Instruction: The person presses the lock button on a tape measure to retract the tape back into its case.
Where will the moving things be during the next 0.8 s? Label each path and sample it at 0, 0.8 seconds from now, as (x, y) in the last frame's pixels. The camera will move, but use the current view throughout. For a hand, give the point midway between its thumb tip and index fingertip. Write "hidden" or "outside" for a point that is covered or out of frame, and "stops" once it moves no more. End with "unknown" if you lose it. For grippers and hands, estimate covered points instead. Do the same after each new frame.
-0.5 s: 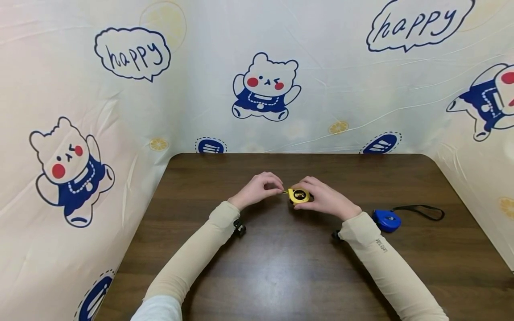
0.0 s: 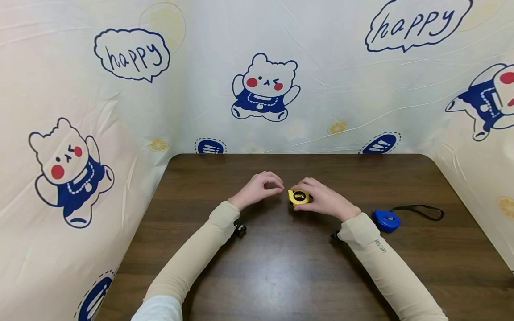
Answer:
yellow tape measure: (299, 197) (325, 196)
left hand: (276, 190) (264, 190)
right hand: (286, 200) (312, 198)

